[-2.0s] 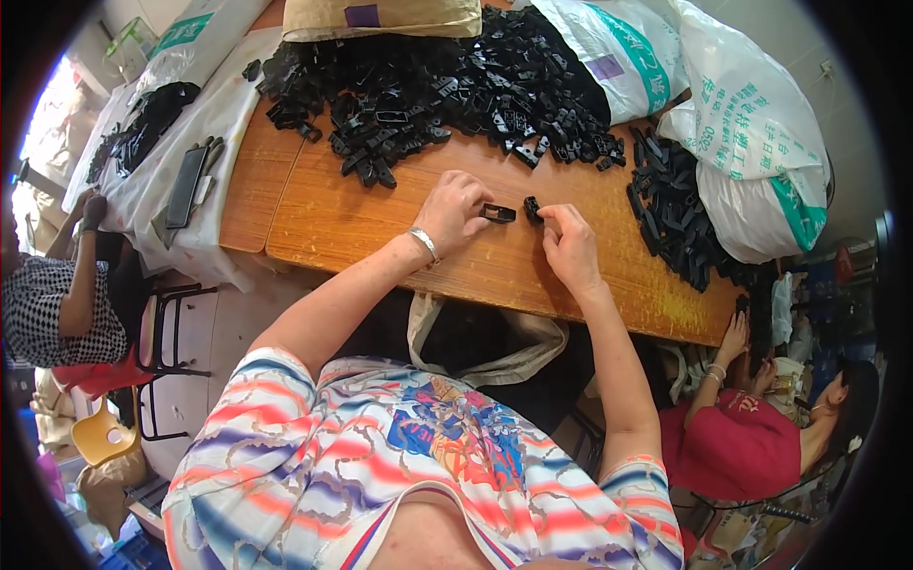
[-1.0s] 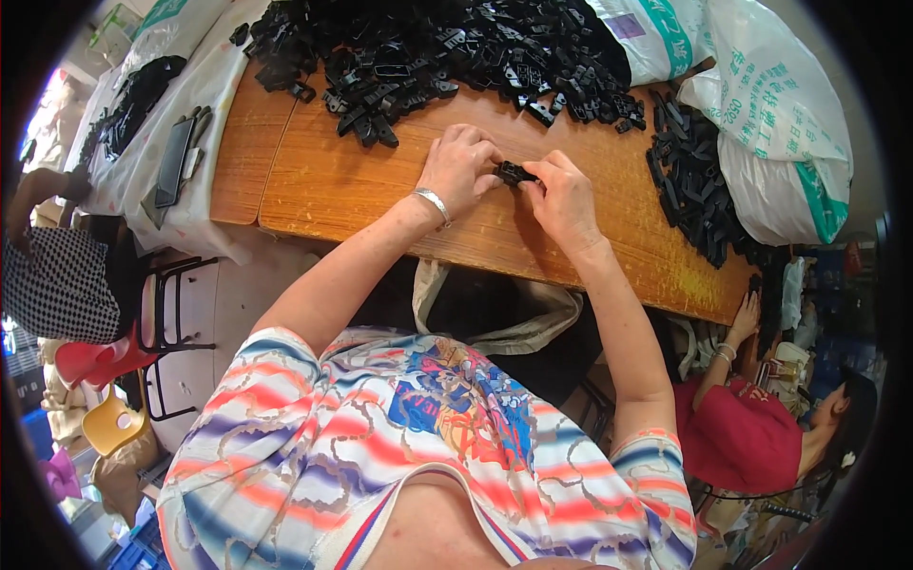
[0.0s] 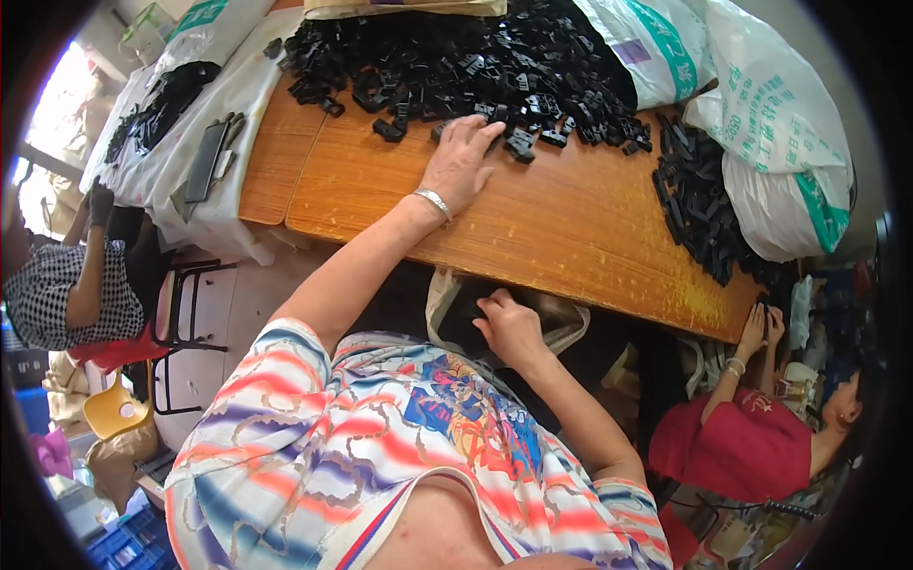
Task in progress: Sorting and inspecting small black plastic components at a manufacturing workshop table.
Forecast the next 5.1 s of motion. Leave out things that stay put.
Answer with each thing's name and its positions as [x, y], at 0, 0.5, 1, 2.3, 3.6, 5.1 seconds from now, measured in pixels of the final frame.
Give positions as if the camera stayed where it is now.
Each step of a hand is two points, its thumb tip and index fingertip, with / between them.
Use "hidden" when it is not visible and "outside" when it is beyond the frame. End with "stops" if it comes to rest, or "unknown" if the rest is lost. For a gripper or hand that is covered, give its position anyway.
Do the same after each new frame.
black plastic housing: hidden [501, 172] [502, 156] [537, 228] [521, 236] [502, 227]
left hand: [483, 165]/[496, 123] [493, 179]/[503, 158] [494, 164]/[493, 148] [537, 223]/[533, 218] [522, 224]/[514, 220] [493, 232]/[498, 213]
right hand: [477, 323]/[481, 304] [487, 322]/[488, 309] [504, 333]/[505, 324] [429, 352]/[433, 318] [556, 147]/[556, 136] [517, 242]/[515, 221]

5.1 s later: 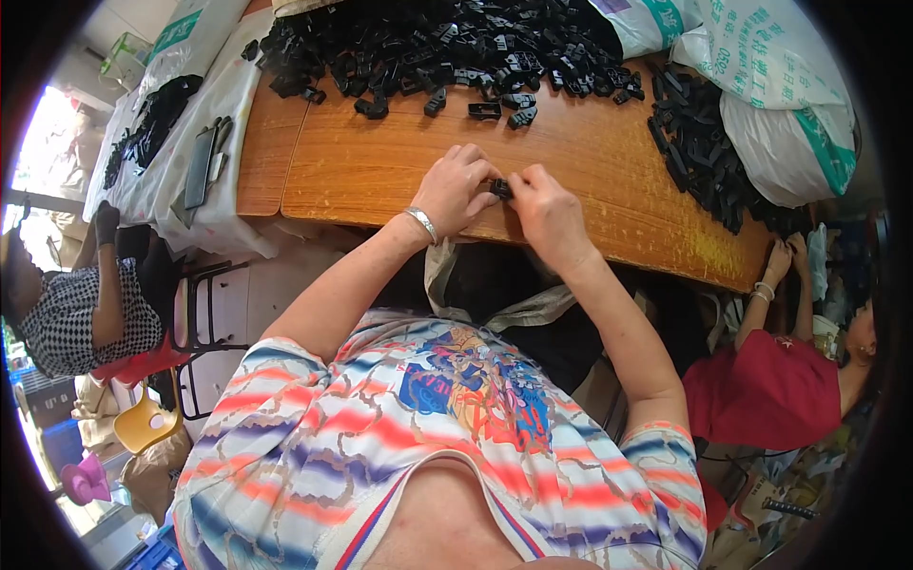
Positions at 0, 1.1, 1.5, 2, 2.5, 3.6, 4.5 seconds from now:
black plastic housing: [485, 110] [520, 156] [512, 169] [500, 165] [507, 175] hidden hidden
black plastic insert: hidden hidden [566, 118] [513, 161] [513, 174] hidden hidden
black plastic housing: [522, 118] [522, 118] [522, 118] [522, 118] [522, 118] [528, 157] [526, 159]
black plastic insert: hidden hidden [557, 80] [557, 80] [557, 80] [577, 88] [577, 166]
left hand: [490, 196]/[492, 176] [509, 159]/[516, 145] [497, 175]/[511, 160] [501, 173]/[499, 155] [495, 176]/[502, 155] [518, 168]/[519, 152] [510, 165]/[508, 147]
right hand: [515, 202]/[510, 182] [583, 99]/[584, 88] [567, 124]/[573, 110] [519, 170]/[515, 154] [523, 184]/[516, 160] [573, 95]/[584, 87] [578, 175]/[573, 156]

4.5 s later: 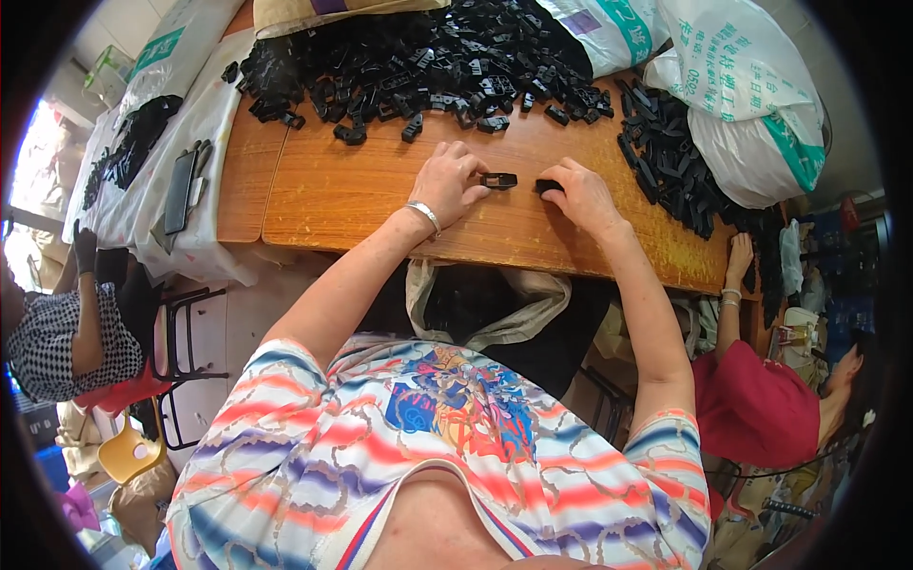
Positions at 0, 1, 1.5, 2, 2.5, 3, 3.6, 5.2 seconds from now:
black plastic housing: [498, 181] [493, 251] hidden hidden hidden hidden hidden hidden
black plastic insert: [548, 185] [501, 252] hidden hidden hidden hidden hidden hidden
black plastic housing: [494, 124] [494, 124] [503, 133] [499, 155] [495, 179] [484, 178] [483, 175] hidden
black plastic insert: [556, 114] [556, 114] [556, 114] [543, 142] [547, 165] [497, 174] [493, 172] hidden
black plastic housing: hidden hidden hidden [468, 117] [468, 117] [468, 117] [468, 117] [496, 160]
left hand: [482, 187]/[480, 170] [476, 159]/[485, 146] [491, 138]/[491, 134] [510, 176]/[517, 169] [482, 165]/[489, 161] [472, 182]/[473, 166] [475, 179]/[475, 166] [479, 158]/[490, 145]
right hand: [549, 194]/[543, 176] [502, 264]/[501, 241] [551, 151]/[549, 140] [544, 142]/[539, 131] [545, 171]/[555, 164] [501, 181]/[498, 167] [505, 178]/[497, 163] [485, 114]/[492, 96]

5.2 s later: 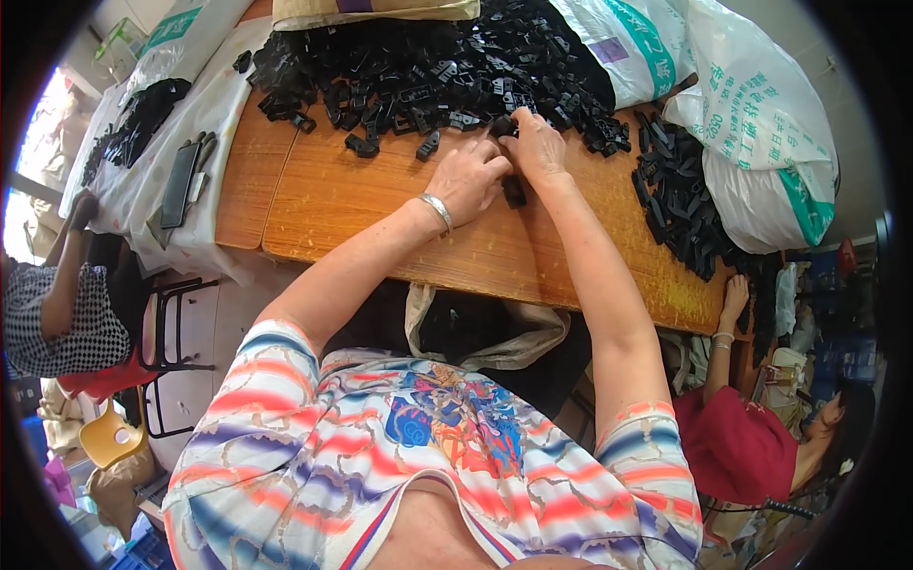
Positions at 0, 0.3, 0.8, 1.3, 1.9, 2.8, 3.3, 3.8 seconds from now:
black plastic housing: [512, 190] [513, 202] [498, 204] [492, 207] [489, 263] hidden hidden hidden
black plastic insert: [504, 127] [525, 166] [546, 208] [505, 202] [495, 262] hidden hidden hidden
black plastic housing: hidden [491, 137] [491, 137] [491, 137] [491, 137] [505, 206] [484, 193] [478, 197]
black plastic insert: hidden hidden hidden hidden hidden [505, 127] [506, 186] [489, 193]
left hand: [494, 182]/[507, 171] [502, 197]/[508, 190] [488, 207]/[488, 187] [484, 208]/[484, 194] [481, 185]/[487, 165] [491, 211]/[490, 195] [481, 201]/[481, 179] [478, 205]/[472, 185]
right hand: [503, 136]/[513, 118] [530, 169]/[528, 160] [549, 210]/[554, 192] [506, 209]/[506, 194] [495, 272]/[499, 250] [493, 130]/[509, 121] [517, 196]/[512, 180] [504, 201]/[493, 185]

